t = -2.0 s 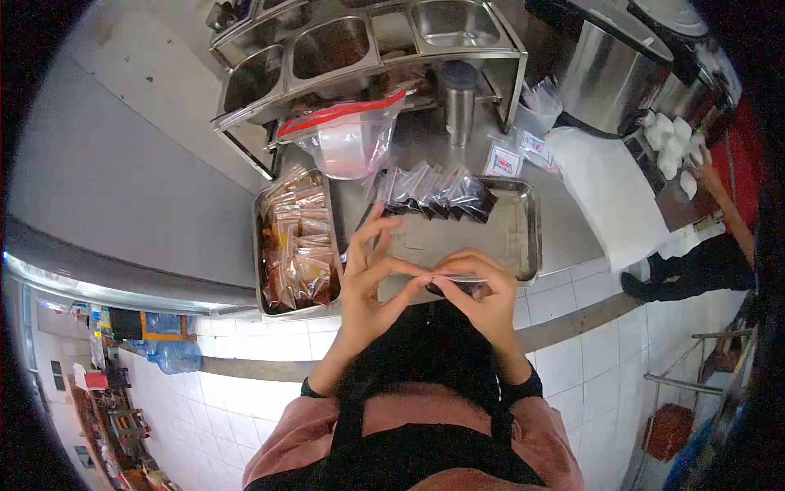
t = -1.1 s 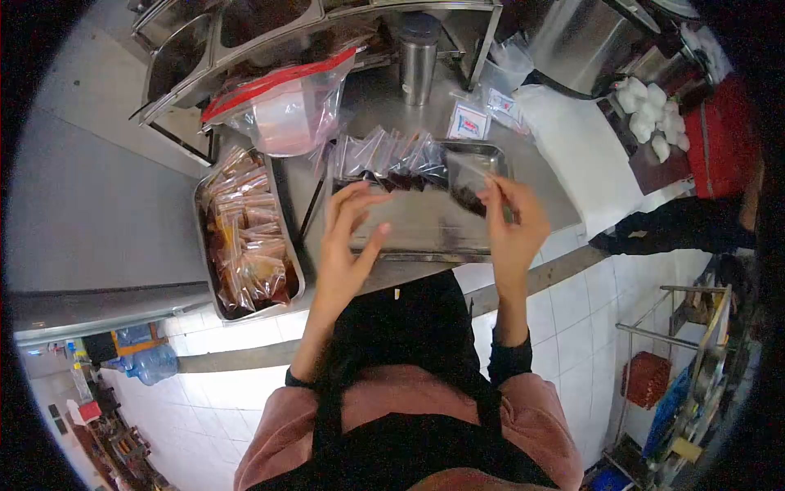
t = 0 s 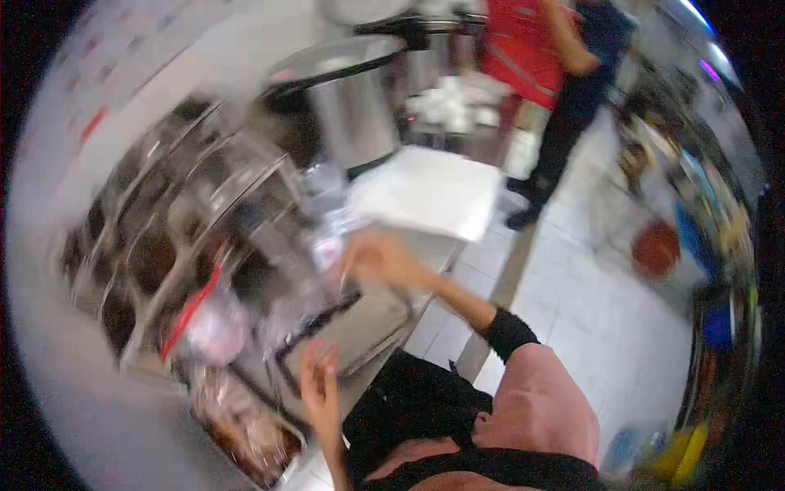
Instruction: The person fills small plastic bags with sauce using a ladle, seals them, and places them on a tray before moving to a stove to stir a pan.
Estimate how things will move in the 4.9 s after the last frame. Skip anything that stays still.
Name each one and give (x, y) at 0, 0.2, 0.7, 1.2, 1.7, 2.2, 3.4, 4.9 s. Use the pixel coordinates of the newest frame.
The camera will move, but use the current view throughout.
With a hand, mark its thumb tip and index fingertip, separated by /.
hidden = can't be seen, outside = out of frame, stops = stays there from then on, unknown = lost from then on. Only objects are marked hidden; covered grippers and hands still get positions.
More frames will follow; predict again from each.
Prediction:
small clear zip bag: (340, 270) (386, 354) (387, 378) (373, 409) (360, 389) (359, 390) (379, 388) (206, 443)
left hand: (330, 365)/(317, 345) (363, 366)/(361, 355) (371, 391)/(369, 394) (372, 402)/(362, 404) (370, 400)/(365, 403) (359, 394)/(355, 397) (380, 391)/(377, 391) (226, 439)/(184, 431)
right hand: (355, 269)/(351, 262) (402, 345)/(403, 341) (401, 372)/(405, 359) (385, 418)/(387, 410) (378, 406)/(372, 396) (367, 400)/(370, 394) (392, 397)/(394, 393) (151, 387)/(146, 371)

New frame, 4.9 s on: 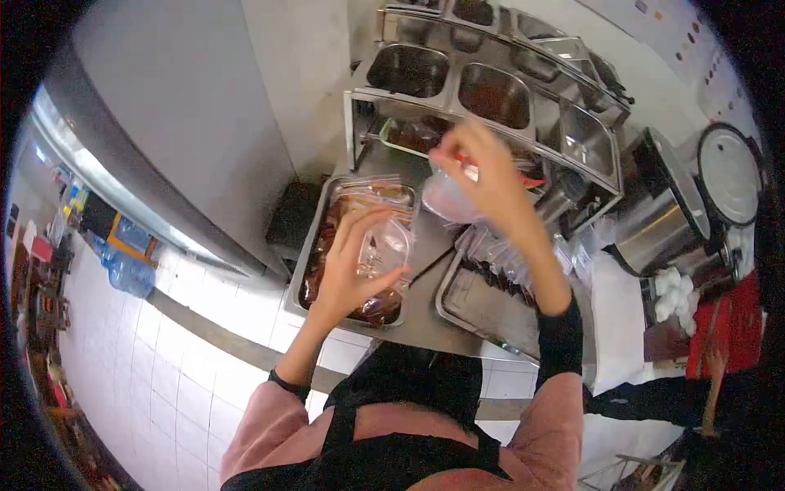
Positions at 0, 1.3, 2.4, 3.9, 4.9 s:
small clear zip bag: (388, 249) (331, 215) (409, 52) (407, 41) (406, 44)
long black ladle: hidden (454, 78) (472, 23) (471, 5) (472, 8)
left hand: (406, 270)/(389, 217) (347, 233)/(303, 184) (422, 49)/(387, 25) (420, 42)/(385, 16) (423, 40)/(384, 11)
right hand: (435, 163)/(447, 149) (483, 70)/(476, 71) (533, 30)/(522, 29) (537, 4)/(527, 4) (532, 5)/(521, 4)

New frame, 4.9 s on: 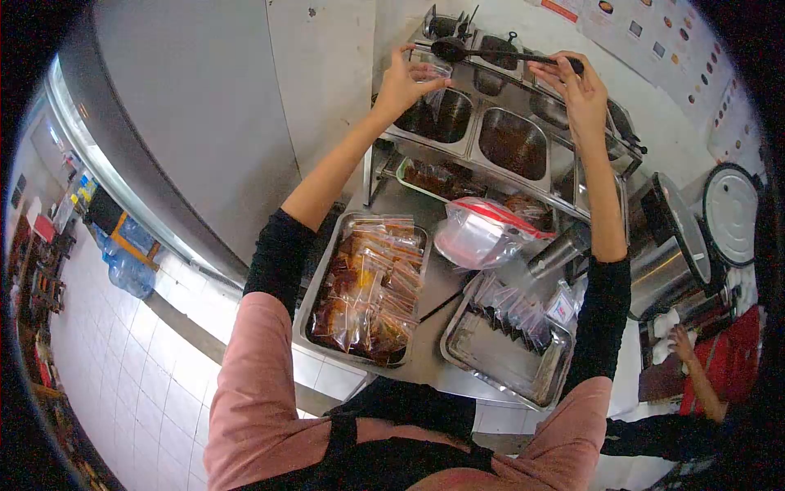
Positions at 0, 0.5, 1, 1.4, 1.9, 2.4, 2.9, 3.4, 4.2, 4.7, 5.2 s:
small clear zip bag: (433, 86) (434, 88) (434, 90) (435, 86) (432, 86) (418, 87) (486, 213) (528, 357) (536, 392) (535, 388) (553, 341)
long black ladle: (503, 55) (502, 55) (500, 54) (500, 55) (499, 54) (497, 94) (394, 124) (394, 124) hidden hidden hidden
left hand: (451, 84)/(414, 49) (449, 84)/(413, 49) (451, 84)/(412, 51) (450, 83)/(413, 51) (449, 83)/(411, 49) (428, 76)/(394, 45) (495, 189)/(502, 139) (532, 354)/(532, 350) (542, 386)/(541, 383) (538, 382)/(538, 378) (505, 376)/(518, 355)

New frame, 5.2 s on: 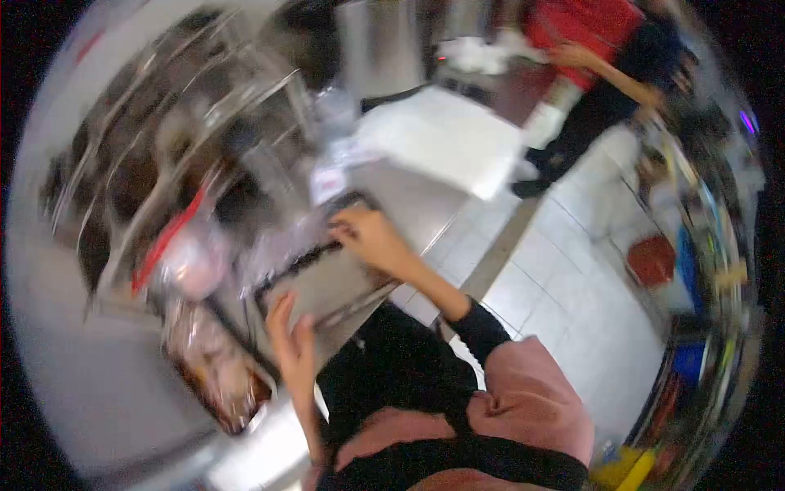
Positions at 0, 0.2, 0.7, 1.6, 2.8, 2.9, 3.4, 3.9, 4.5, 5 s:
small clear zip bag: hidden hidden hidden hidden (402, 257) (407, 247) (384, 263) (360, 287) (360, 286) (353, 308)
labelled pack of empty zip bags: (347, 152) (350, 148) (325, 168) (300, 265) (319, 169) stops
left hand: (307, 322)/(291, 297) (301, 327)/(293, 306) (311, 297)/(313, 275) (286, 286)/(310, 263) (407, 283)/(400, 272) (395, 283)/(387, 278) (371, 295)/(369, 290) (354, 303)/(353, 303) (357, 305)/(350, 308) (340, 302)/(336, 297)
right hand: (341, 234)/(337, 225) (372, 152)/(372, 148) (345, 178)/(349, 170) (341, 307)/(332, 295) (411, 275)/(414, 264) (407, 286)/(409, 274) (383, 301)/(384, 292) (376, 314)/(375, 309) (379, 300)/(383, 290) (374, 321)/(364, 294)

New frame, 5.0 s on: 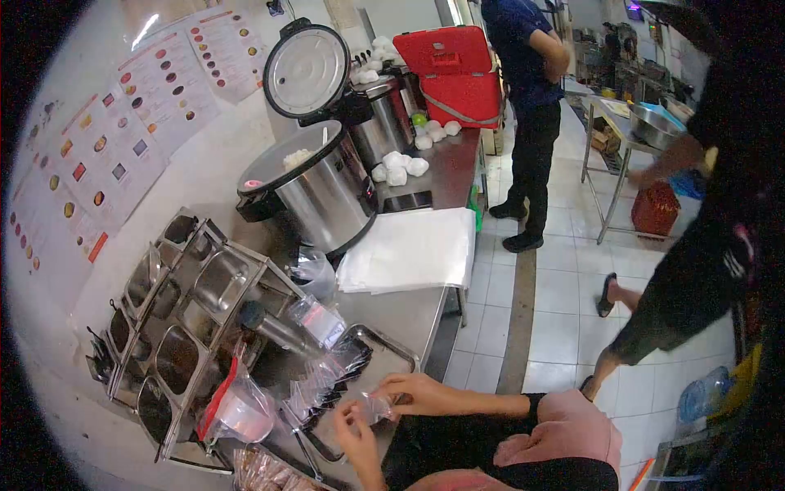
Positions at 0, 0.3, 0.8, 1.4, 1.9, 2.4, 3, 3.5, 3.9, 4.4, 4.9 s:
small clear zip bag: (372, 409) (367, 417) (374, 409) (347, 459) outside outside outside outside (136, 434) (137, 418) (134, 414)
long black ladle: hidden hidden hidden hidden hidden (142, 404) (160, 394) (155, 366) (127, 356) (123, 358) (114, 360)
left hand: (360, 408)/(358, 407) (337, 412)/(348, 413) (346, 412)/(355, 425) (371, 462)/(333, 443) outside outside outside outside (137, 426)/(116, 423) (134, 412)/(120, 412) (132, 412)/(119, 411)
right hand: (391, 412)/(374, 396) (391, 421)/(369, 400) (402, 417)/(383, 392) (364, 459)/(338, 445) (167, 472)/(159, 458) (132, 401)/(129, 392) (147, 371)/(153, 377) (157, 344)/(158, 347) (135, 323)/(136, 327) (124, 322)/(125, 328) (111, 320)/(114, 328)

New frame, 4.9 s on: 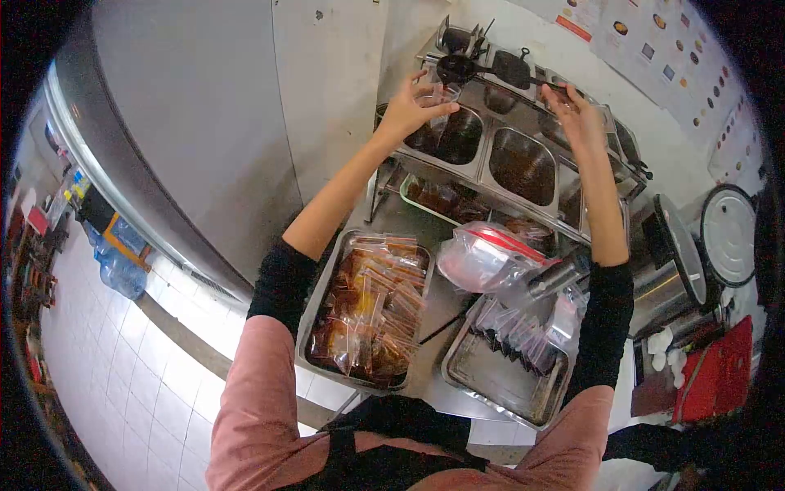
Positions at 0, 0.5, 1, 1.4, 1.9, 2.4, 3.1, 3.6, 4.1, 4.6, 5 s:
small clear zip bag: (442, 104) (434, 101) (441, 104) (443, 103) (447, 94) (463, 124) (498, 202) (547, 337) (561, 421) (534, 424) (569, 399)
long black ladle: (510, 76) (507, 66) (509, 71) (510, 74) (515, 79) (527, 93) hidden hidden hidden hidden hidden
left hand: (457, 108)/(424, 74) (452, 103)/(416, 70) (462, 103)/(427, 69) (463, 107)/(425, 70) (463, 108)/(422, 71) (441, 106)/(412, 74) (517, 179)/(523, 140) (556, 332)/(559, 320) (562, 413)/(562, 408) (526, 422)/(528, 417) (495, 420)/(506, 407)
right hand: (571, 84)/(559, 85) (576, 71)/(563, 72) (575, 72)/(562, 71) (572, 71)/(558, 71) (580, 85)/(571, 78) (576, 113)/(571, 108) (496, 230)/(488, 210) (552, 352)/(559, 342) (563, 413)/(572, 408) (549, 431)/(554, 426) (573, 412)/(577, 410)

